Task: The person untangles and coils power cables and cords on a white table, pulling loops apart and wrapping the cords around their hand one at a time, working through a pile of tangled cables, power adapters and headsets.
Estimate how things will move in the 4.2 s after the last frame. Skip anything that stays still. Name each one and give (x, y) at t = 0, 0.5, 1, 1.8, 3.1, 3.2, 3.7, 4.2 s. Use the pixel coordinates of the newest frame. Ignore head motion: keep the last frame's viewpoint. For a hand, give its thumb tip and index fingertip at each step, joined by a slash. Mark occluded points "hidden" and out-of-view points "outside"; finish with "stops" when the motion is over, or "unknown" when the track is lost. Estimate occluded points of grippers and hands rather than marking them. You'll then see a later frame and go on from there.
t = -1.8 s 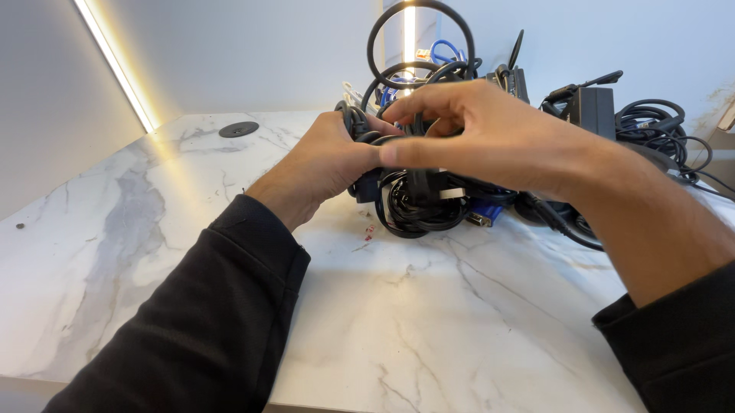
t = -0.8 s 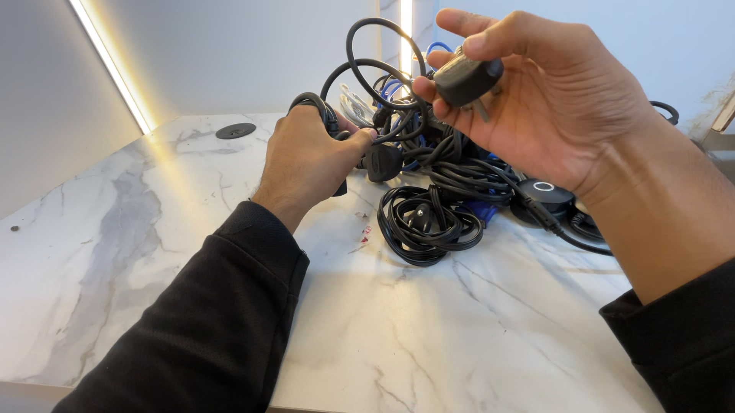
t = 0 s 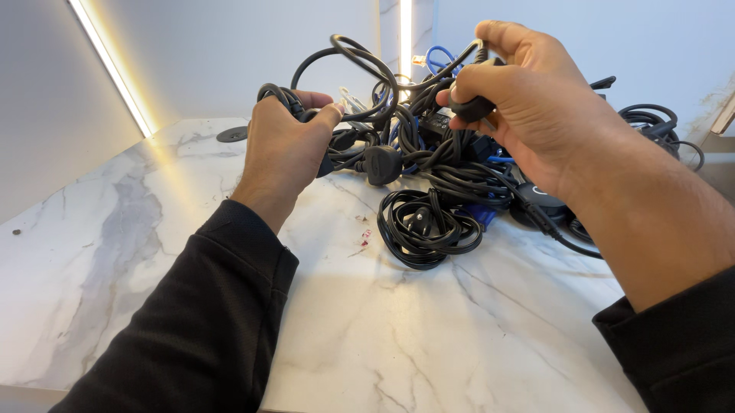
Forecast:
black power cable with three-pin plug: (350, 109) (343, 74) (336, 75) (370, 111) (352, 98) (349, 95) (351, 98) (364, 93)
left hand: (337, 109)/(330, 111) (326, 74)/(323, 74) (325, 59)/(332, 75) (385, 138)/(382, 143) (386, 114)/(377, 129) (386, 114)/(377, 126) (390, 120)/(374, 129) (401, 125)/(383, 133)
right hand: (457, 87)/(476, 31) (507, 40)/(457, 11) (507, 20)/outside (448, 104)/(428, 86) (399, 106)/(437, 41) (392, 96)/(430, 24) (391, 127)/(398, 73) (385, 99)/(414, 43)

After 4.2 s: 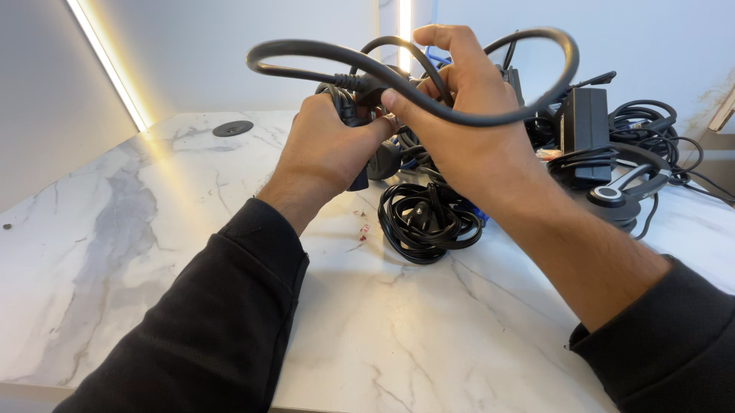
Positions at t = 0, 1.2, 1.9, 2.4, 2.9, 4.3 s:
black power cable with three-pin plug: (362, 86) (321, 94) (330, 90) (312, 66) (334, 94) (342, 109)
left hand: (399, 120)/(381, 127) (310, 103)/(299, 113) (325, 102)/(309, 106) (286, 68)/(274, 68) (314, 103)/(299, 108) (350, 123)/(351, 102)
right hand: (383, 92)/(413, 35) (410, 82)/(410, 35) (481, 35)/(439, 71) (466, 6)/(411, 31) (432, 79)/(436, 103) (358, 91)/(372, 97)

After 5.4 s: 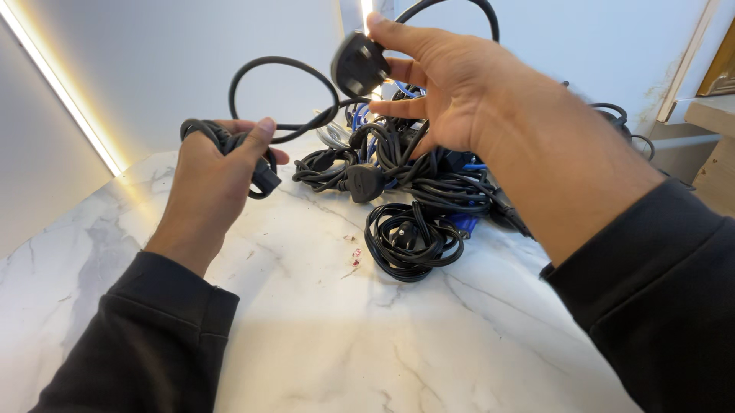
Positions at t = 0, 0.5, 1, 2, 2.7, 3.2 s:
black power cable with three-pin plug: (293, 128) (277, 129) (275, 122) (257, 117) (253, 145) (250, 190)
left hand: (274, 124)/(266, 136) (243, 121)/(246, 145) (243, 118)/(262, 140) (229, 114)/(278, 139) (264, 148)/(270, 163) (262, 147)/(270, 164)
right hand: (374, 24)/(369, 46) (414, 43)/(430, 37) (347, 120)/(346, 109) (372, 68)/(355, 40) (322, 90)/(288, 92) (247, 225)/(211, 155)

